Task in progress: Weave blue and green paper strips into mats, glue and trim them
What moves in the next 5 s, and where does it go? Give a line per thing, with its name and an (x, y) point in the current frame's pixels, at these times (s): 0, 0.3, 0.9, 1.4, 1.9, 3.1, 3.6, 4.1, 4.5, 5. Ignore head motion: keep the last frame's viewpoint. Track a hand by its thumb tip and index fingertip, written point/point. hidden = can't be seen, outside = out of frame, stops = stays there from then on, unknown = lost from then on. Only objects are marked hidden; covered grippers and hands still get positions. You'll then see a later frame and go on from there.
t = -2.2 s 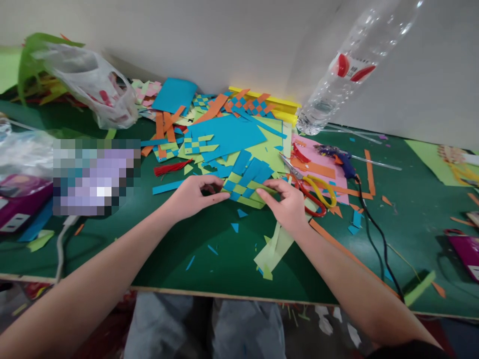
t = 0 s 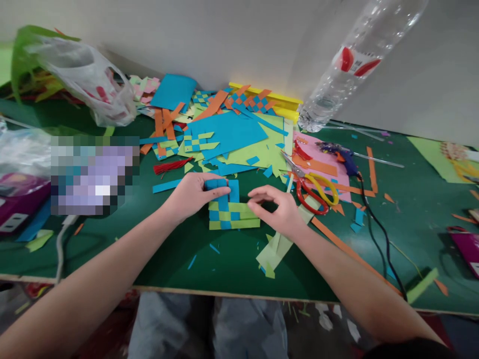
blue and green woven paper mat: (229, 207) (232, 217) (248, 213) (249, 217) (251, 216) (254, 208) (255, 208) (241, 216) stops
left hand: (232, 190)/(227, 188) (238, 198)/(236, 192) (240, 206)/(239, 186) (239, 199)/(241, 196) (239, 203)/(239, 203) (237, 204)/(236, 193) (239, 204)/(239, 200) (237, 197)/(238, 195) (236, 195)/(237, 194) (238, 201)/(238, 195)
right hand: (249, 205)/(246, 199) (241, 214)/(242, 211) (250, 201)/(252, 189) (252, 196)/(251, 198) (252, 195)/(251, 199) (261, 187)/(260, 190) (262, 187)/(261, 191) (257, 191)/(256, 195) (250, 198)/(251, 200) (252, 195)/(251, 201)

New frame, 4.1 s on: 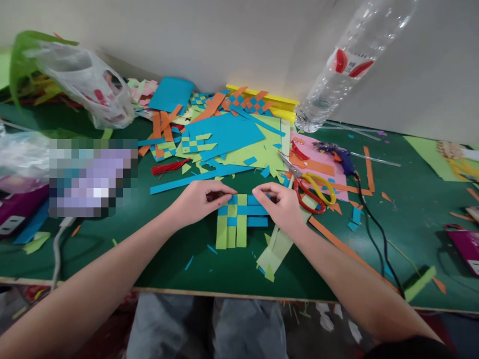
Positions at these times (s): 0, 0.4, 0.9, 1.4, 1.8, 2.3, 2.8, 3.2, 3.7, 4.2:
blue and green woven paper mat: (239, 216) (235, 216) (236, 216) (237, 217) (236, 218) (235, 222) (237, 222) (236, 223) (233, 217) (232, 209)
right hand: (254, 191)/(253, 195) (248, 198)/(248, 200) (249, 195)/(249, 201) (249, 196)/(248, 201) (249, 201)/(242, 194) (250, 203)/(239, 202) (249, 203)/(239, 200) (247, 204)/(242, 202) (252, 198)/(249, 189) (249, 196)/(257, 208)

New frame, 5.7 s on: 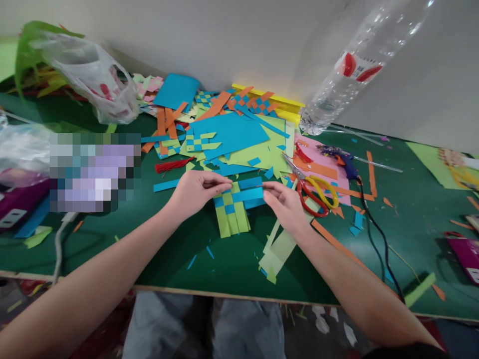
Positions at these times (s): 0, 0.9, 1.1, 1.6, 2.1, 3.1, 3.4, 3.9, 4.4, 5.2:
blue and green woven paper mat: (235, 203) (240, 210) (240, 210) (242, 214) (242, 222) (247, 214) stops
left hand: (231, 186)/(230, 185) (237, 194)/(235, 192) (237, 195)/(235, 193) (239, 198)/(239, 196) (242, 202)/(243, 192) (237, 213)/(243, 191) (239, 199)/(242, 187) (236, 192)/(238, 185) (237, 198)/(239, 193) (230, 209)/(237, 183)
right hand: (260, 193)/(258, 188) (253, 199)/(252, 205) (254, 199)/(254, 204) (248, 206)/(250, 206) (250, 204)/(251, 192) (255, 196)/(254, 192) stops

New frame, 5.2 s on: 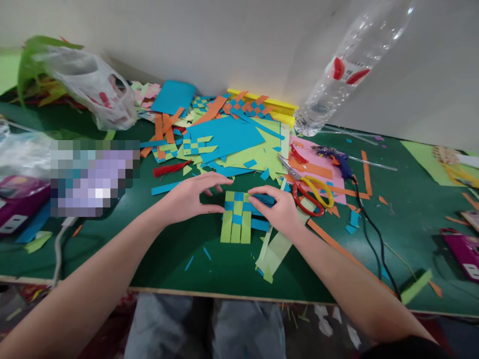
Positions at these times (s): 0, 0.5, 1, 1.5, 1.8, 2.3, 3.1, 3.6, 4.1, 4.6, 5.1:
blue and green woven paper mat: (242, 214) (242, 215) (242, 218) (234, 211) (229, 194) (231, 199) (233, 210) (232, 211) (233, 213) (234, 215) (235, 208)
left hand: (226, 210)/(233, 185) (227, 211)/(235, 193) (232, 209)/(238, 187) (233, 198)/(231, 192) (223, 184)/(218, 177) (226, 189)/(223, 182) (233, 201)/(232, 189) (234, 202)/(232, 191) (235, 204)/(234, 193) (235, 208)/(234, 197) (228, 184)/(231, 187)
right hand: (251, 198)/(248, 195) (250, 199)/(247, 196) (248, 202)/(245, 198) (247, 205)/(251, 180) (246, 203)/(246, 203) (249, 199)/(249, 209) (252, 204)/(247, 204) (250, 199)/(255, 211) (249, 199)/(251, 208) (247, 203)/(247, 207) (250, 198)/(254, 207)

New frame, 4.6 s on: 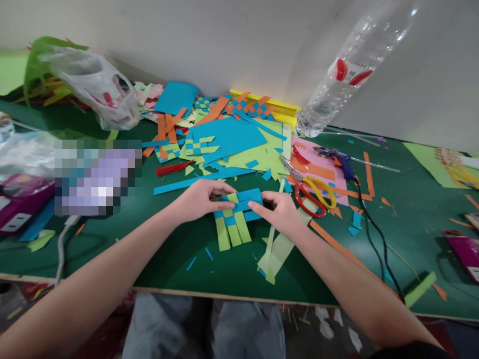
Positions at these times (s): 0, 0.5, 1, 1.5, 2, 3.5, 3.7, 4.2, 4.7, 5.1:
blue and green woven paper mat: (236, 215) (236, 208) (239, 204) (239, 208) (238, 210) (239, 214) stops
left hand: (237, 208)/(236, 197) (230, 185)/(233, 187) (234, 194)/(233, 182) (236, 199)/(236, 187) (235, 194)/(235, 189) (220, 214)/(230, 189) (220, 214)/(231, 192) (220, 213)/(229, 191) (230, 214)/(236, 193) (233, 213)/(238, 197)
right hand: (249, 203)/(249, 207) (252, 198)/(256, 207) (253, 199)/(250, 192) (252, 198)/(252, 199) (250, 198)/(251, 203) stops

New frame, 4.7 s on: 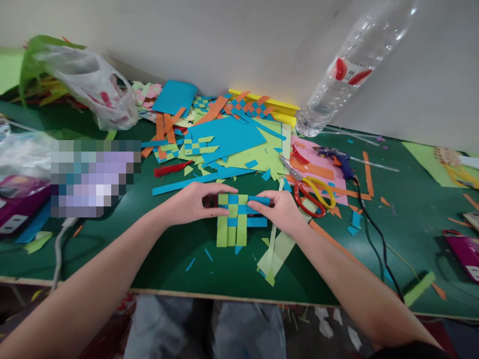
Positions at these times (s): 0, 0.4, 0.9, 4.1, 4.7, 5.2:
blue and green woven paper mat: (238, 216) (238, 218) (237, 219) (229, 211) (227, 202) (229, 204)
left hand: (230, 214)/(235, 194) (232, 214)/(238, 197) (237, 200)/(238, 196) (233, 197)/(235, 193) (232, 189)/(230, 186) (233, 192)/(231, 186)
right hand: (248, 203)/(250, 207) (248, 203)/(248, 206) (246, 204)/(248, 208) (301, 216)/(281, 238) (252, 203)/(252, 200) (252, 203)/(254, 205)

